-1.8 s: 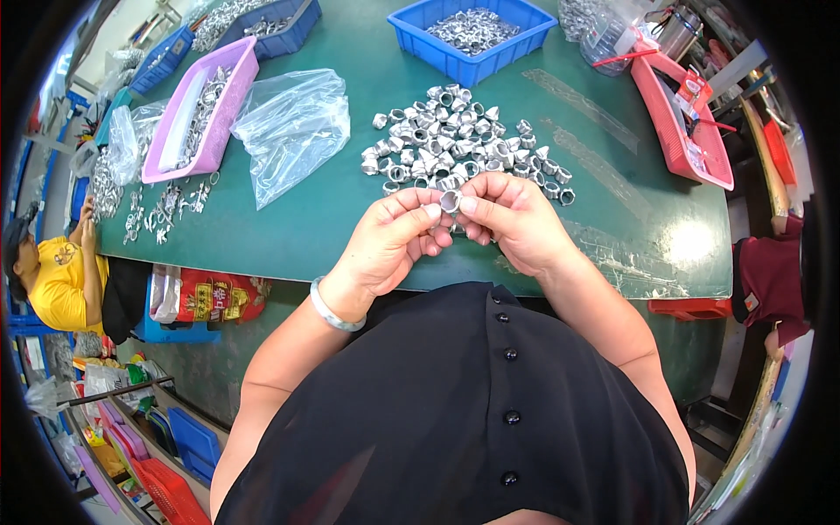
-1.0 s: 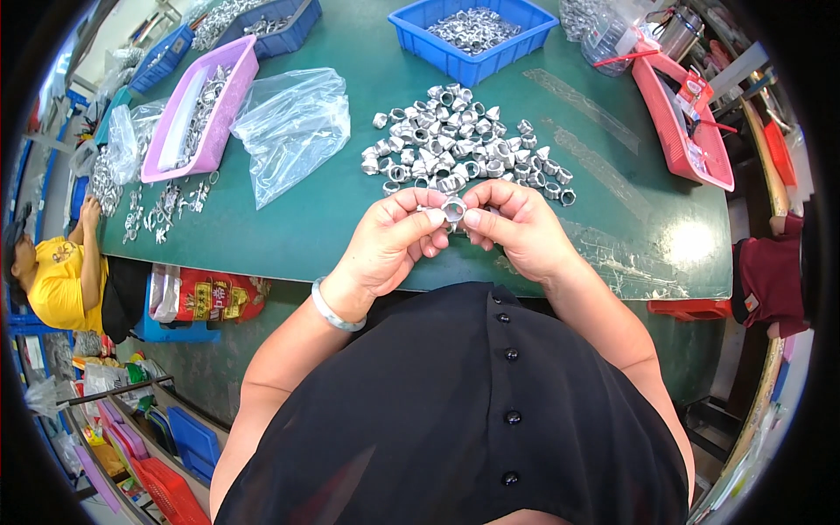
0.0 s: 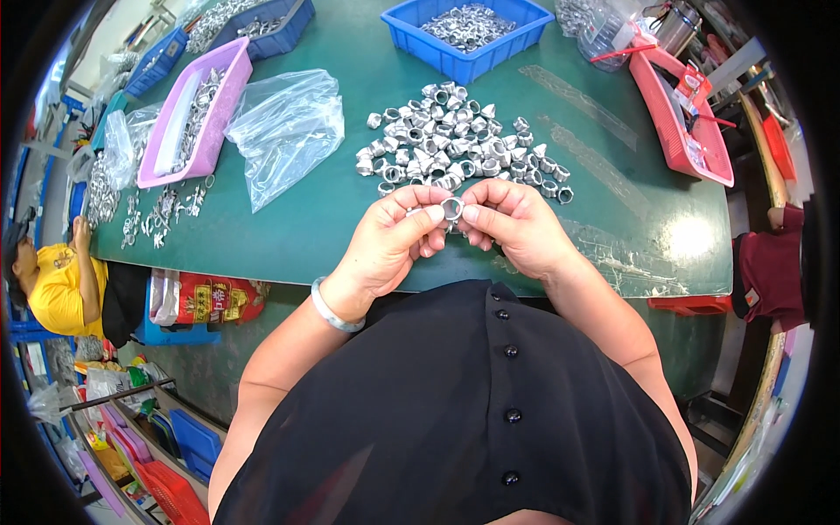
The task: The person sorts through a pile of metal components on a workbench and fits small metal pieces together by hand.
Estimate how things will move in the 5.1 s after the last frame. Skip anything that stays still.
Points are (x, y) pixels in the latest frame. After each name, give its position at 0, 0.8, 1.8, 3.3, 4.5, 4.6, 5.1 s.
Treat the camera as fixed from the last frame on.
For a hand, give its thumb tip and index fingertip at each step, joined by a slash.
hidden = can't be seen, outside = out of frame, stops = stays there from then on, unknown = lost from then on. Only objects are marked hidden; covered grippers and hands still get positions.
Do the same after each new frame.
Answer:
silver metal ring: (413, 213) (418, 219) (361, 234) (367, 237) (367, 219) stops
left hand: (439, 208)/(446, 198) (452, 223)/(452, 200) (375, 229)/(382, 219) (380, 235)/(394, 224) (379, 219)/(388, 202) (377, 221)/(386, 206) (377, 223)/(379, 215)
right hand: (466, 208)/(460, 211) (474, 211)/(456, 202) (537, 211)/(526, 196) (481, 217)/(471, 209) (437, 196)/(436, 190) (436, 193)/(434, 187) (433, 171)/(433, 155)

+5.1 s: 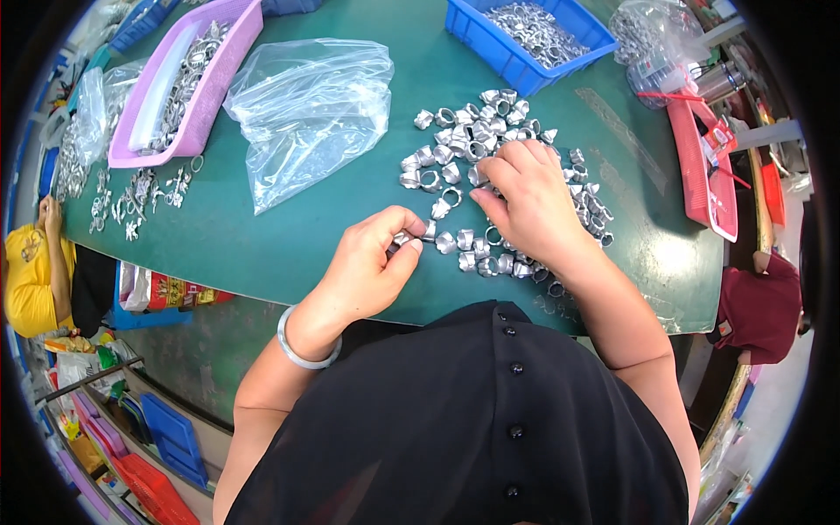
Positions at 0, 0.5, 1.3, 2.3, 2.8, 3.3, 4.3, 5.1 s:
silver metal ring: (400, 239) (392, 206) hidden hidden hidden hidden hidden (473, 214)
silver metal ring: hidden hidden (463, 159) (500, 205) (521, 206) (523, 204) (519, 206) (516, 212)
left hand: (414, 244)/(416, 234) (409, 211)/(418, 200) (434, 160)/(450, 155) (479, 196)/(497, 189) (502, 214)/(514, 194) (512, 208)/(516, 203) (506, 207)/(517, 194) (510, 228)/(510, 175)
right hand: (485, 193)/(490, 176) (489, 187)/(493, 178) (473, 153)/(471, 162) (516, 221)/(513, 212) (533, 210)/(521, 203) (541, 206)/(523, 208) (532, 216)/(518, 206) (529, 231)/(532, 196)

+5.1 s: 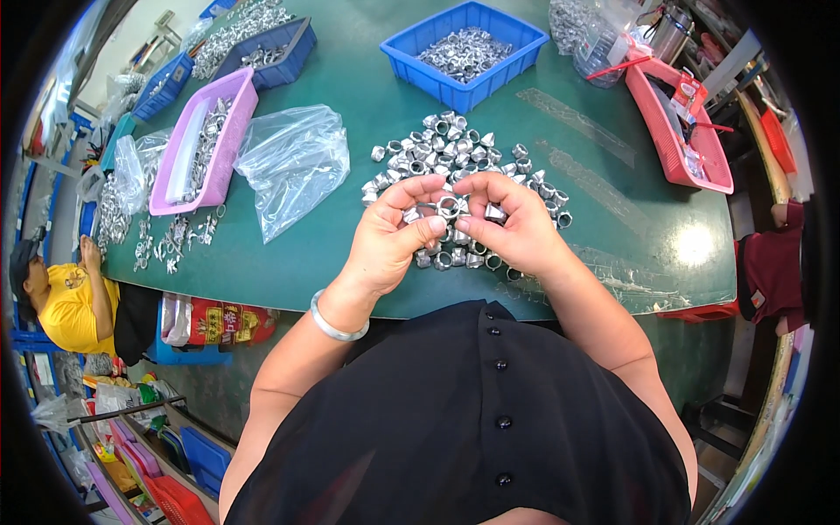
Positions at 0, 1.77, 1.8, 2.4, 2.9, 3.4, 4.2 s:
silver metal ring: (449, 207) (431, 203) (431, 203) (432, 207) (442, 210) stops
silver metal ring: (495, 213) (487, 191) (488, 191) (480, 196) (473, 206) (472, 207) (482, 212)
left hand: (443, 221)/(439, 178) (424, 210)/(431, 185) (424, 210)/(432, 185) (423, 213)/(432, 188) (432, 217)/(440, 192) (439, 222)/(441, 188) (440, 219)/(441, 188)
right hand: (467, 222)/(460, 191) (503, 194)/(468, 176) (504, 194)/(468, 176) (479, 212)/(464, 178) (472, 225)/(461, 190) (471, 224)/(461, 191) (466, 230)/(459, 202)

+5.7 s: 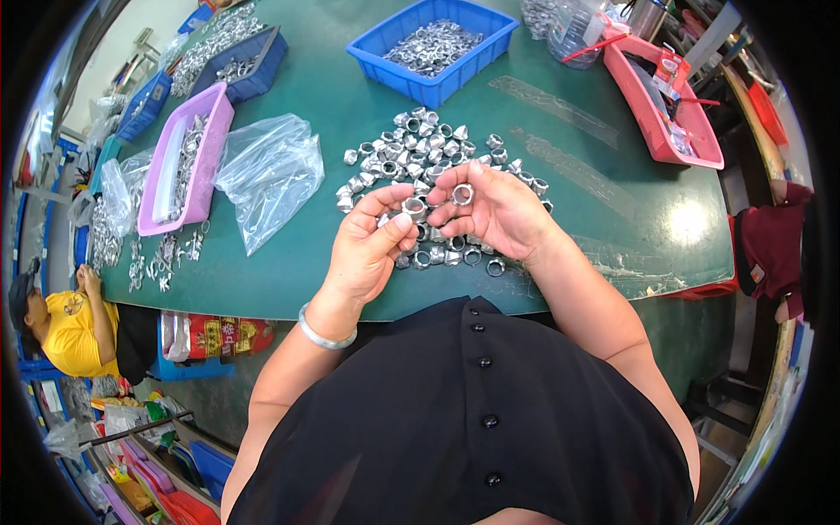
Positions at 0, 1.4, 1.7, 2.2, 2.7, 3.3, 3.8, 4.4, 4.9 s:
silver metal ring: (386, 220) hidden hidden (402, 226) (402, 222) (411, 242) (436, 231) (324, 126) (318, 132)
silver metal ring: (415, 207) (432, 216) (434, 216) (471, 181) hidden hidden hidden hidden hidden
clear plastic bag: (269, 173) (269, 173) (269, 173) (269, 173) (269, 173) (269, 173) (269, 173) (250, 170) (252, 174)
left hand: (407, 215)/(406, 188) (419, 223)/(430, 207) (421, 223)/(432, 204) (385, 210)/(422, 186) (403, 232)/(424, 197) (413, 240)/(431, 209) (430, 237)/(459, 193) (322, 126)/(342, 109) (316, 132)/(328, 111)
right hand: (475, 161)/(440, 177) (440, 228)/(430, 202) (439, 228)/(431, 202) (471, 187)/(466, 168) (461, 211)/(448, 198) (429, 264)/(421, 236) (448, 243)/(434, 217) (410, 150)/(395, 131) (414, 170)/(412, 161)

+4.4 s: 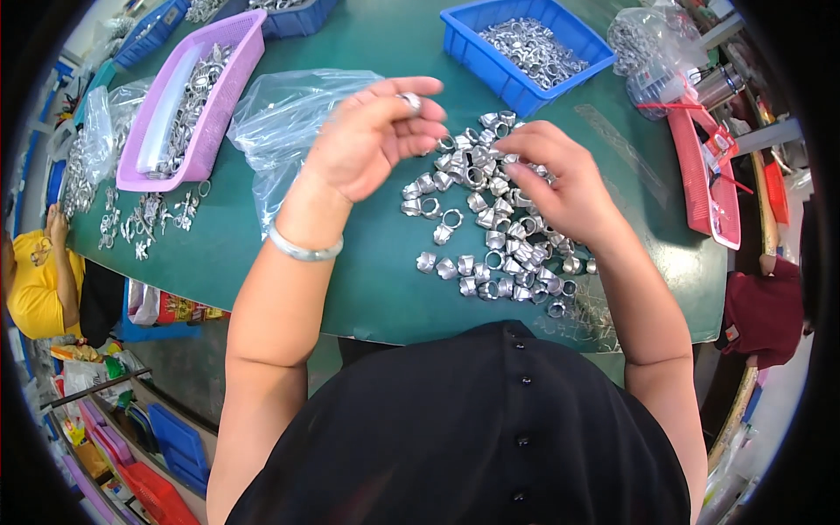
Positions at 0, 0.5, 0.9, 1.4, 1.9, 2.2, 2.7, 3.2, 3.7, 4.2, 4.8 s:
silver metal ring: (411, 102) (384, 102) (401, 138) hidden hidden hidden hidden hidden hidden hidden hidden
left hand: (410, 101)/(437, 87) (384, 101)/(403, 80) (422, 114)/(435, 114) (426, 126)/(434, 133) (426, 132)/(427, 136) (423, 132)/(422, 134) (423, 131)/(419, 135) (422, 215)/(399, 202) (433, 201)/(403, 200) (436, 186)/(401, 192) (482, 214)/(489, 210)
right hand: (511, 167)/(503, 141) (500, 186)/(503, 176) (501, 199)/(497, 189) (474, 247)/(455, 226) (465, 219)/(442, 199) (493, 176)/(476, 166) (524, 182)/(512, 172) (544, 270)/(542, 256) (509, 213)/(505, 206) (510, 216)/(506, 211) (503, 188)/(500, 187)

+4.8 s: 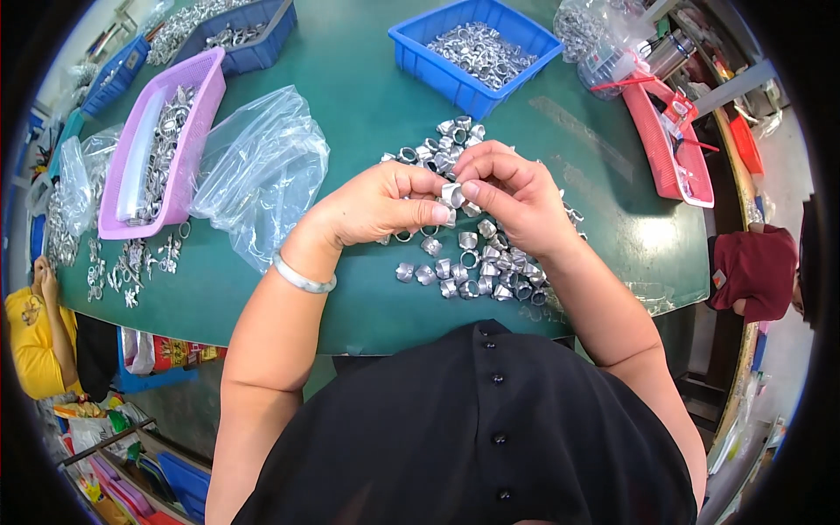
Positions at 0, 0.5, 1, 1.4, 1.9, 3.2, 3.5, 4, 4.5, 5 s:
silver metal ring: hidden hidden (387, 163) (382, 165) (377, 165) (387, 165) (361, 162) (362, 159) (362, 161) hidden
silver metal ring: hidden hidden hidden hidden hidden (409, 149) (396, 146) (397, 145) (400, 142) (387, 150)
left hand: (450, 216)/(456, 211) (446, 207)/(454, 207) (396, 171)/(393, 155) (388, 178)/(388, 160) (377, 171)/(371, 160) (380, 164)/(378, 161) (397, 165)/(393, 141) (396, 163)/(398, 132) (399, 161)/(398, 143) (388, 163)/(384, 145)
right hand: (466, 188)/(463, 188) (473, 196)/(473, 193) (465, 225)/(453, 189) (454, 216)/(438, 185) (444, 186)/(429, 156) (421, 143)/(414, 138) (408, 139)/(412, 137) (419, 135)/(409, 135) (423, 138)/(411, 135) (442, 151)/(427, 144)

